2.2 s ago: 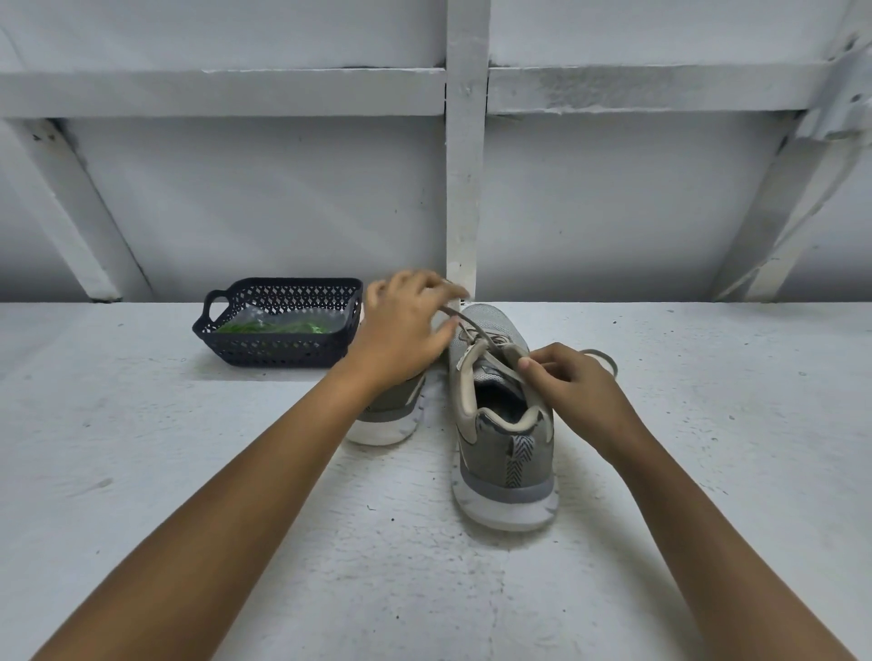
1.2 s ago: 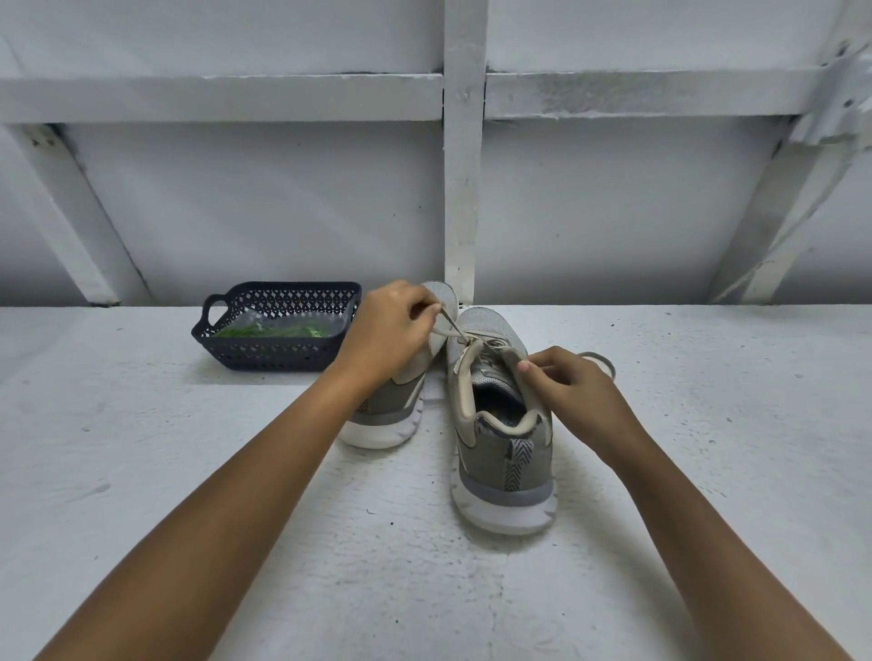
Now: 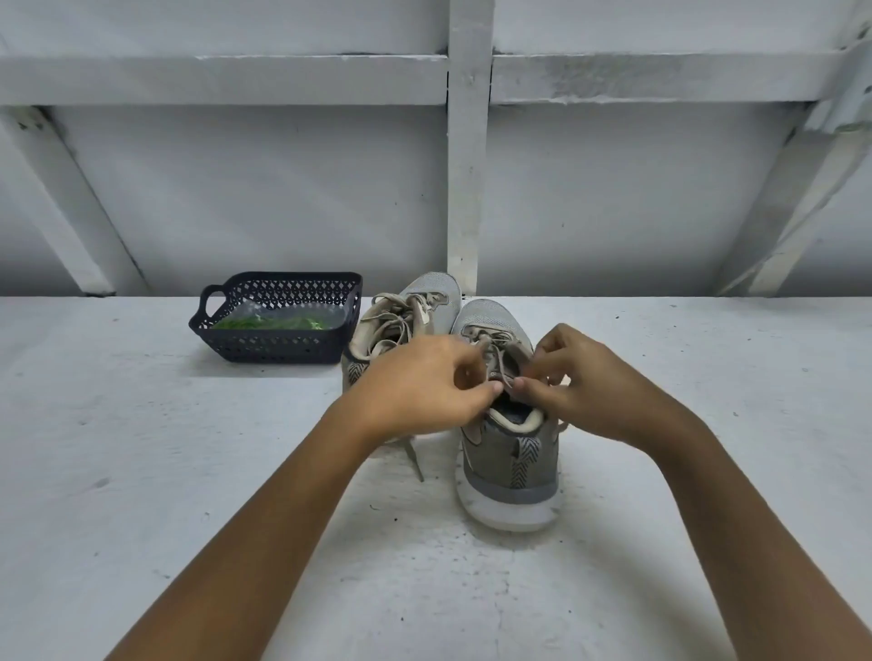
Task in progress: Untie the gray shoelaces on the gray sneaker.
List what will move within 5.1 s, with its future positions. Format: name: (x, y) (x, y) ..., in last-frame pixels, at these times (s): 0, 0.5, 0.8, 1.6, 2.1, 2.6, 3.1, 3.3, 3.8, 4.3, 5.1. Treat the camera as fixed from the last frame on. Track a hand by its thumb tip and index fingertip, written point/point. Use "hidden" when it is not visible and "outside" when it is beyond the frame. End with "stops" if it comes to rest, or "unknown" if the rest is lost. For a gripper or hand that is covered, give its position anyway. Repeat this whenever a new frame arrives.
left hand: (500, 376)/(479, 385) (475, 352)/(477, 362) (450, 357)/(464, 381) (471, 360)/(470, 339) (462, 360)/(467, 340) (498, 390)/(471, 338) (485, 394)/(481, 343) (484, 393)/(482, 345) (484, 392)/(481, 349) (484, 397)/(482, 347) (489, 399)/(482, 352)
right hand: (506, 382)/(513, 402) (515, 354)/(512, 361) (549, 359)/(541, 387) (514, 346)/(511, 352) (514, 319)/(515, 332) (521, 324)/(519, 339) (515, 323)/(520, 342) (533, 290)/(531, 322) (555, 286)/(543, 309) (535, 303)/(522, 332) (516, 326)/(514, 342)

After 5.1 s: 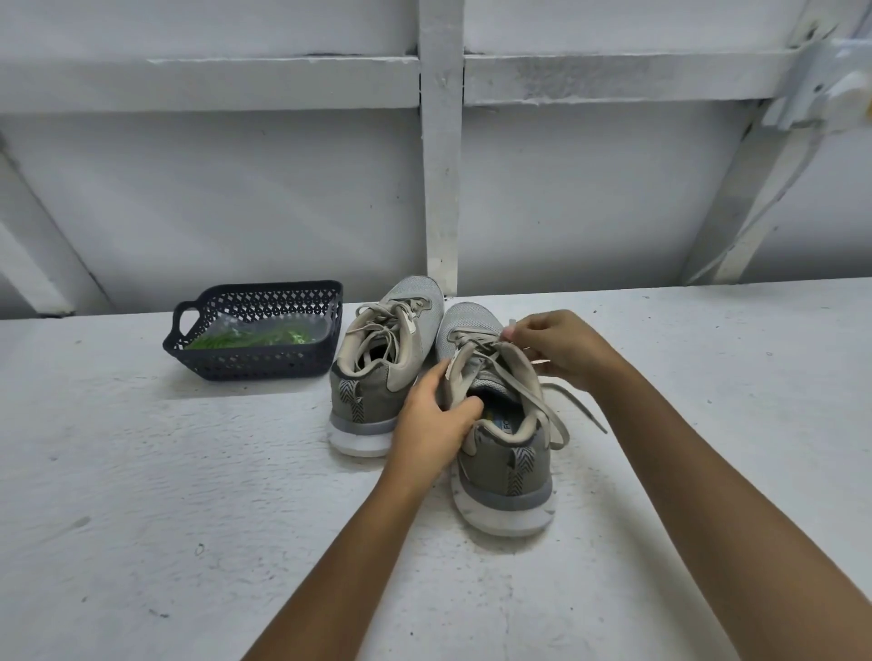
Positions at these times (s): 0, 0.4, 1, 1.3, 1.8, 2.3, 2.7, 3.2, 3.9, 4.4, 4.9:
gray shoelace: (493, 350) (494, 351) (495, 349) (499, 351) (483, 344) (483, 342) (480, 340) (477, 342) (472, 337) stops
left hand: (482, 407)/(471, 358) (475, 407)/(464, 358) (472, 405)/(467, 356) (477, 402)/(464, 353) (457, 310)/(466, 310) (463, 314)/(463, 327) (461, 293)/(481, 298) (456, 313)/(453, 312) (428, 287)/(440, 269) (405, 274)/(400, 262) (410, 286)/(404, 287)
right hand: (502, 330)/(500, 345) (508, 328)/(511, 343) (504, 336)/(509, 349) (538, 290)/(548, 316) (512, 350)/(507, 353) (517, 349)/(510, 361) stops

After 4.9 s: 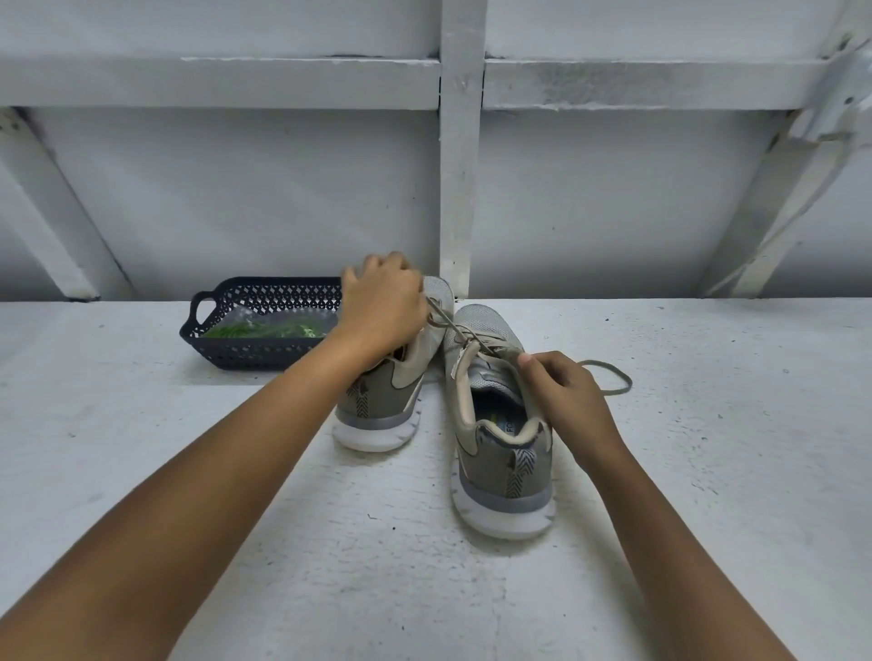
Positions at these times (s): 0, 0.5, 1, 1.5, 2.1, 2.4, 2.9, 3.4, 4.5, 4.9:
gray shoelace: (477, 338) (479, 342) (483, 344) (482, 342) (493, 353) (498, 352) (495, 353) (498, 351) (500, 348) (504, 346)
left hand: (420, 285)/(414, 286) (450, 315)/(452, 315) (465, 328)/(465, 330) (450, 321)/(450, 302) (487, 349)/(480, 351) (488, 397)/(483, 348) (492, 409)/(464, 346) (482, 409)/(469, 349) stops
right hand: (520, 352)/(515, 368) (520, 350)/(514, 368) (521, 352)/(514, 368) (527, 344)/(523, 338) (503, 366)/(500, 373) (522, 330)/(519, 350) (499, 345)/(502, 354) (510, 323)/(508, 348) (503, 335)/(515, 354) (552, 291)/(540, 303)

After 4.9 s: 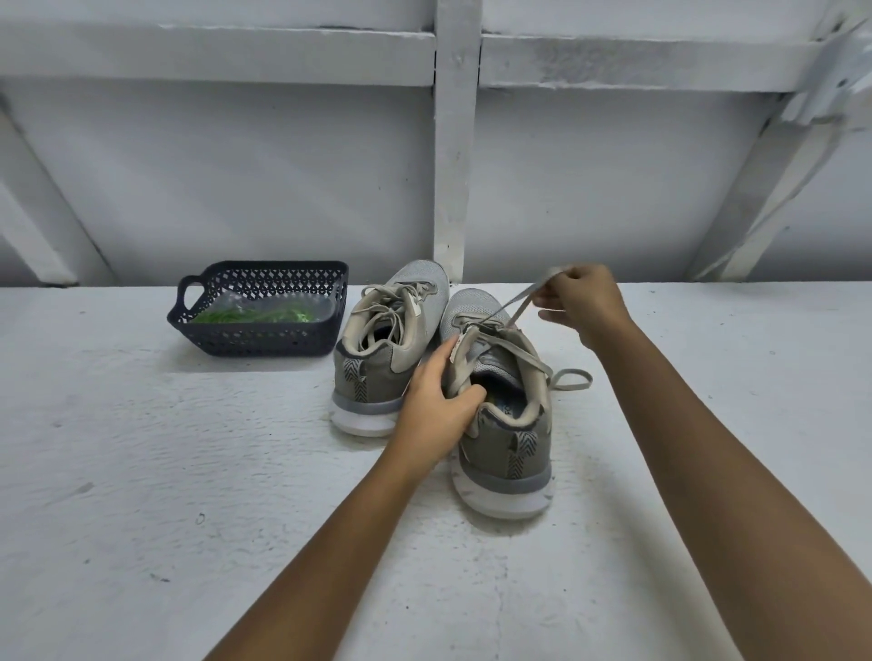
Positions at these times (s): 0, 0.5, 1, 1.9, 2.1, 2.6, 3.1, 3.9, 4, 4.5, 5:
left hand: (481, 393)/(468, 334) (479, 393)/(466, 335) (481, 393)/(467, 335) (481, 393)/(469, 335) (482, 393)/(469, 334) (483, 390)/(468, 333) (467, 294)/(475, 284) (465, 293)/(470, 301) (465, 293)/(475, 297) (466, 315)/(470, 319) (467, 318)/(461, 315)
right hand: (550, 274)/(538, 286) (546, 275)/(537, 287) (546, 280)/(540, 289) (502, 330)/(508, 340) (531, 298)/(526, 308) (537, 290)/(535, 304) (513, 350)/(516, 339) (507, 338)/(514, 344) (508, 338)/(515, 345) (509, 340)/(516, 346) (512, 338)/(519, 351)

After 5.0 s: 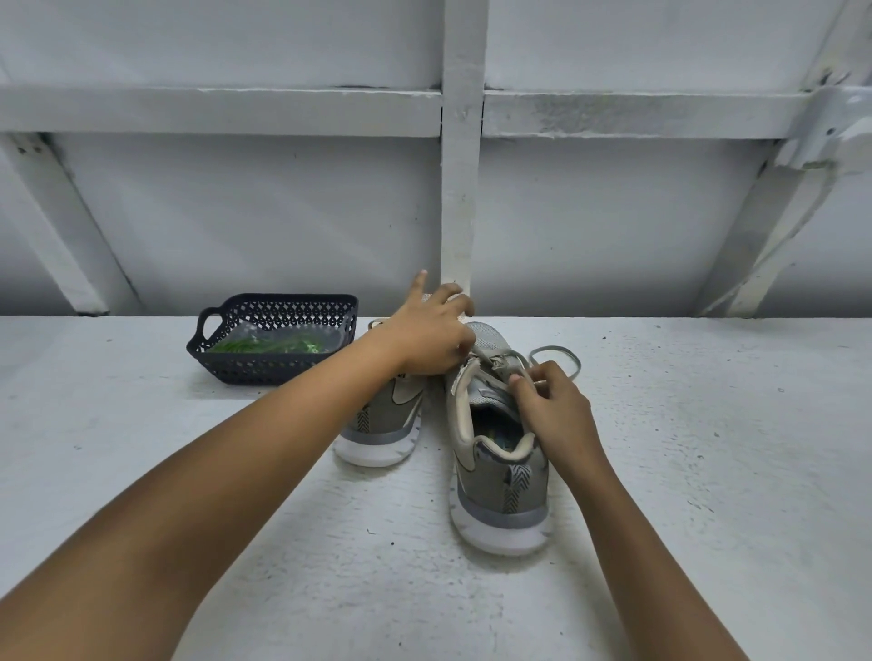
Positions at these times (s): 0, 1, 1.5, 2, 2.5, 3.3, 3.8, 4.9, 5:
left hand: (469, 351)/(464, 348) (428, 304)/(433, 289) (410, 298)/(415, 298) (444, 326)/(443, 327) (464, 353)/(463, 349) (426, 293)/(422, 295) (450, 355)/(465, 336) (491, 418)/(461, 371) (490, 419)/(462, 366)
right hand: (512, 372)/(519, 385) (512, 372)/(520, 386) (512, 372)/(518, 384) (513, 372)/(518, 384) (513, 372)/(519, 384) (513, 372)/(518, 386) (509, 361)/(507, 348) (501, 360)/(494, 358) (498, 359)/(491, 356)

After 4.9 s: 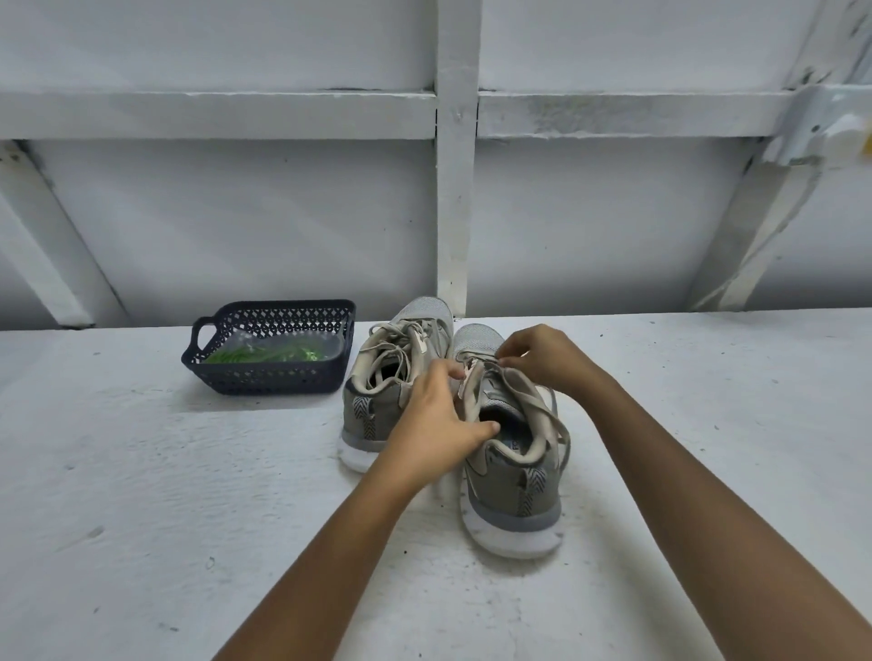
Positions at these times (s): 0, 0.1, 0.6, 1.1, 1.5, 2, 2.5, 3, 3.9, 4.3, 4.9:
left hand: (498, 421)/(467, 374) (497, 422)/(467, 369) (487, 424)/(468, 369) (489, 424)/(469, 369) (483, 424)/(466, 371) (483, 426)/(468, 372) (490, 423)/(470, 371) (481, 422)/(467, 369) stops
right hand: (504, 361)/(496, 359) (500, 360)/(493, 358) (502, 351)/(500, 340) (508, 343)/(507, 352) (498, 355)/(507, 366) (502, 347)/(518, 370) (514, 338)/(518, 358) (532, 318)/(526, 339) (525, 360)/(512, 360) (511, 360)/(502, 362) (501, 357)/(510, 371)

